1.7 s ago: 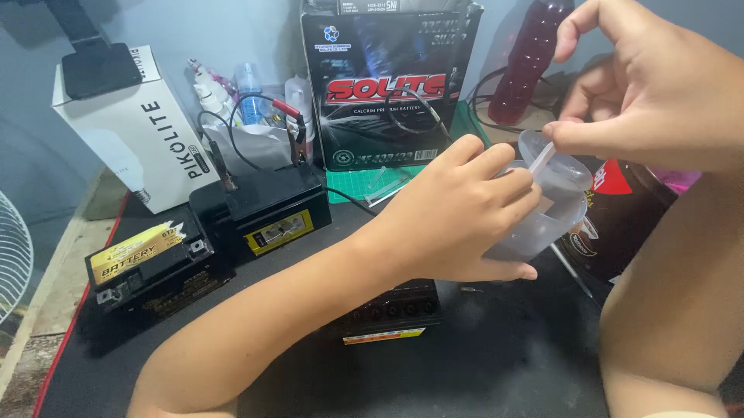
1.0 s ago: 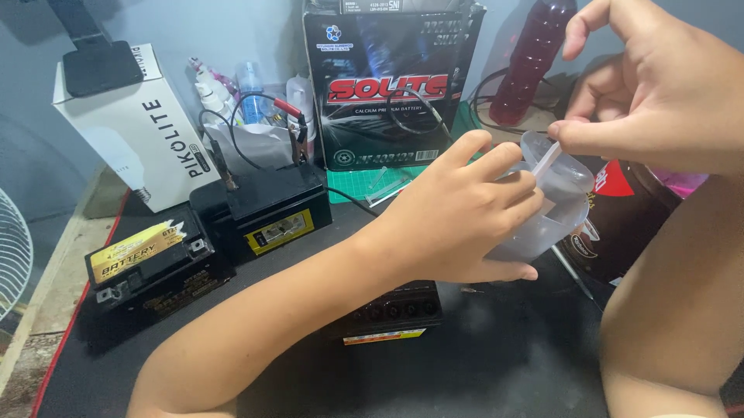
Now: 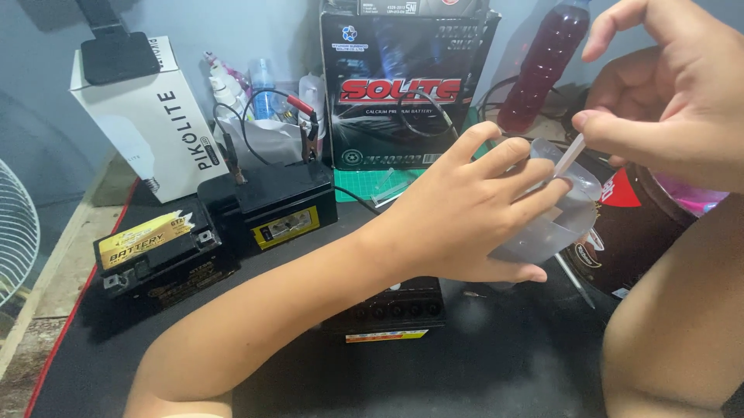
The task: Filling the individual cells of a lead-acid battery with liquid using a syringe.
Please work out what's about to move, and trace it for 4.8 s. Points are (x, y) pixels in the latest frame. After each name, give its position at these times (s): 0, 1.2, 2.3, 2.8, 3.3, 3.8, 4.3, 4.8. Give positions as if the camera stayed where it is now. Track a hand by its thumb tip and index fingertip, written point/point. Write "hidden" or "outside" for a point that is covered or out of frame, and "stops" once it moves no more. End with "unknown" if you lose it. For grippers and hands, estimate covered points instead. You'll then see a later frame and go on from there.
clear plastic syringe with blue needle hub: (556, 176) (575, 166) (671, 220) (662, 242) (663, 256) (635, 222) (449, 237) (432, 249)
left hand: (544, 279)/(558, 182) (550, 277)/(575, 175) (395, 286)/(396, 198) (349, 344)/(342, 237) (361, 348)/(361, 256) (361, 355)/(356, 277) (351, 352)/(352, 271) (352, 354)/(354, 272)
right hand: (577, 121)/(594, 60) (575, 81)/(549, 159) outside/(660, 212) outside/(662, 226) outside/(677, 248) outside/(637, 213) (402, 158)/(422, 258) (376, 180)/(395, 281)

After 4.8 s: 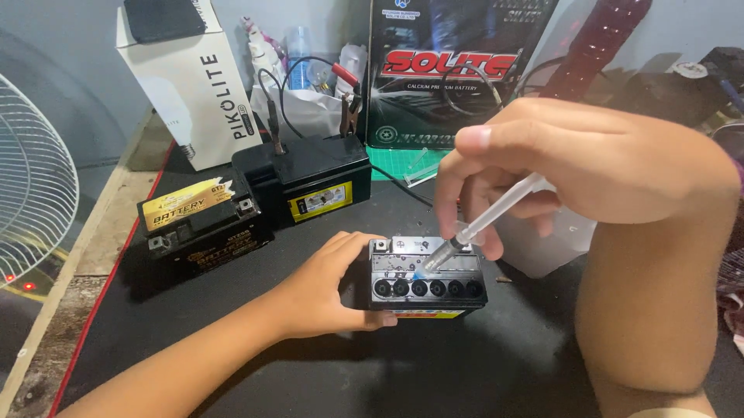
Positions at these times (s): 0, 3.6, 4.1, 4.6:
clear plastic syringe with blue needle hub: (477, 226) (433, 252) stops

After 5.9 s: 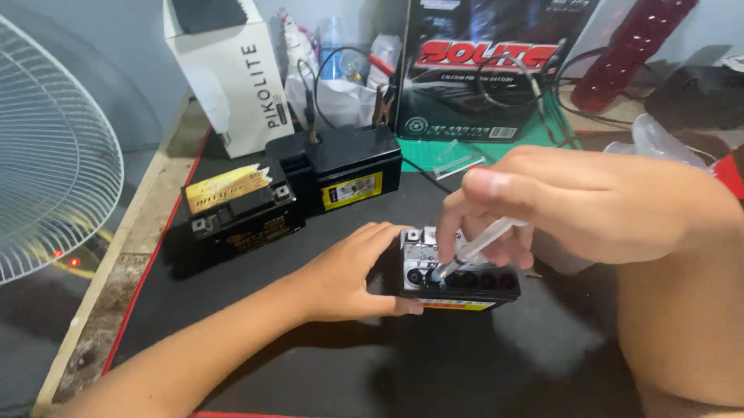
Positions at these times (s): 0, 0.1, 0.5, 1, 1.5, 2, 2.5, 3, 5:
clear plastic syringe with blue needle hub: (473, 248) (471, 249) (467, 249) (463, 242) (456, 239) (456, 239) (455, 243) (456, 246) (469, 238)
left hand: (417, 311)/(423, 239) (416, 312)/(421, 241) (414, 316)/(420, 242) (416, 314)/(417, 244) (418, 316)/(416, 250) (419, 315)/(417, 250) (418, 315)/(415, 251) (416, 318)/(415, 249) (332, 29)/(319, 10)
right hand: (458, 178)/(457, 276) (457, 177)/(459, 279) (449, 176)/(457, 276) (436, 164)/(447, 276) (430, 156)/(453, 266) (428, 162)/(451, 262) (425, 180)/(453, 265) (424, 179)/(451, 270) (447, 177)/(467, 264)

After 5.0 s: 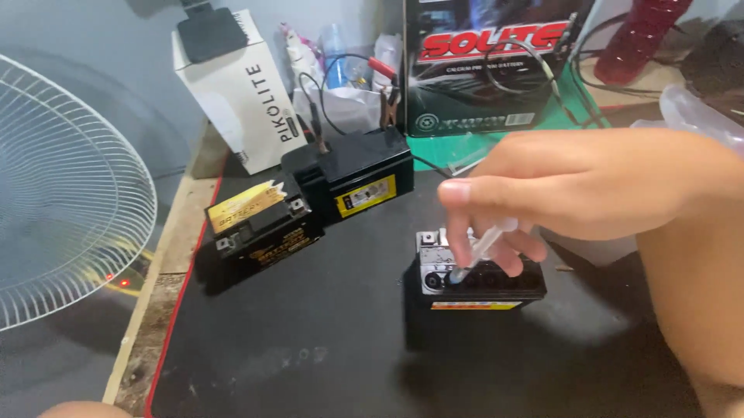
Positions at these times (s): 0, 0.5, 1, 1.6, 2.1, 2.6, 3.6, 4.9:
clear plastic syringe with blue needle hub: (479, 250) (471, 257) (473, 269) (466, 276) (464, 278) (460, 277) (460, 281) outside
right hand: (444, 192)/(475, 280) (440, 211)/(472, 287) (435, 237)/(472, 294) (434, 255)/(475, 301) (427, 256)/(474, 300) (420, 251)/(474, 290) (410, 260)/(473, 291) outside

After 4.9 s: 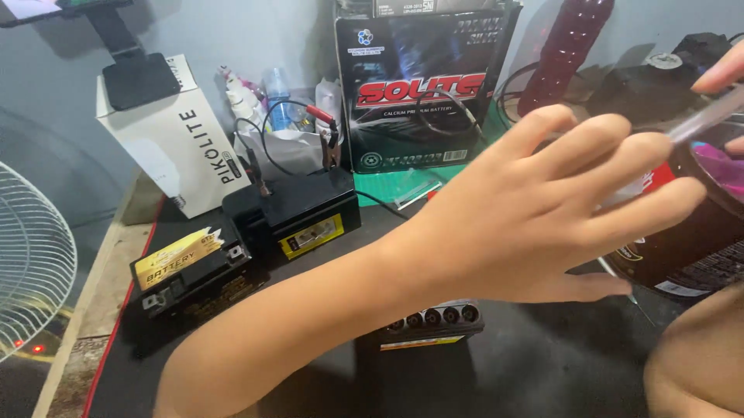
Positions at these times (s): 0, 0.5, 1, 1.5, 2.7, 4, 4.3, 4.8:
clear plastic syringe with blue needle hub: (680, 131) (630, 147) (616, 136) (614, 138) hidden (602, 176) (599, 175) (604, 170)
left hand: (617, 279)/(676, 189) (595, 268)/(639, 156) (583, 262)/(634, 143) (583, 264)/(632, 147) (621, 244)/(600, 185) (615, 255)/(600, 180) (611, 253)/(602, 177) (609, 256)/(601, 182)
right hand: (684, 89)/(645, 117) (620, 126)/(626, 127) (605, 116)/(612, 120) (612, 117)/(618, 94) (602, 166)/(591, 130) (629, 143)/(621, 96) (636, 138)/(623, 89) (646, 132)/(634, 79)

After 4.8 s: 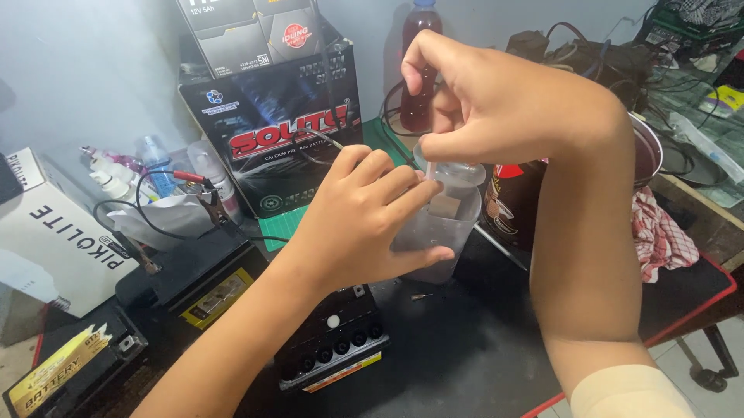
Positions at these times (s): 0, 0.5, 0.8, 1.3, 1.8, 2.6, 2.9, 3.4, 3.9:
clear plastic syringe with blue needle hub: (429, 180) (427, 180) (428, 180) (427, 180) (428, 178) (434, 154) (429, 170) (444, 188) (457, 182)
left hand: (458, 249)/(432, 189) (456, 252)/(432, 190) (457, 251)/(431, 191) (457, 250)/(431, 190) (454, 244)/(431, 189) (426, 187)/(419, 175) (424, 190)/(419, 174) (423, 202)/(425, 193) (377, 282)/(313, 291)
right hand: (445, 144)/(425, 102) (438, 143)/(419, 96) (438, 140)/(419, 93) (437, 134)/(421, 91) (445, 131)/(426, 82) (439, 101)/(432, 72) (455, 144)/(428, 121) (484, 172)/(425, 196) (492, 147)/(446, 183)

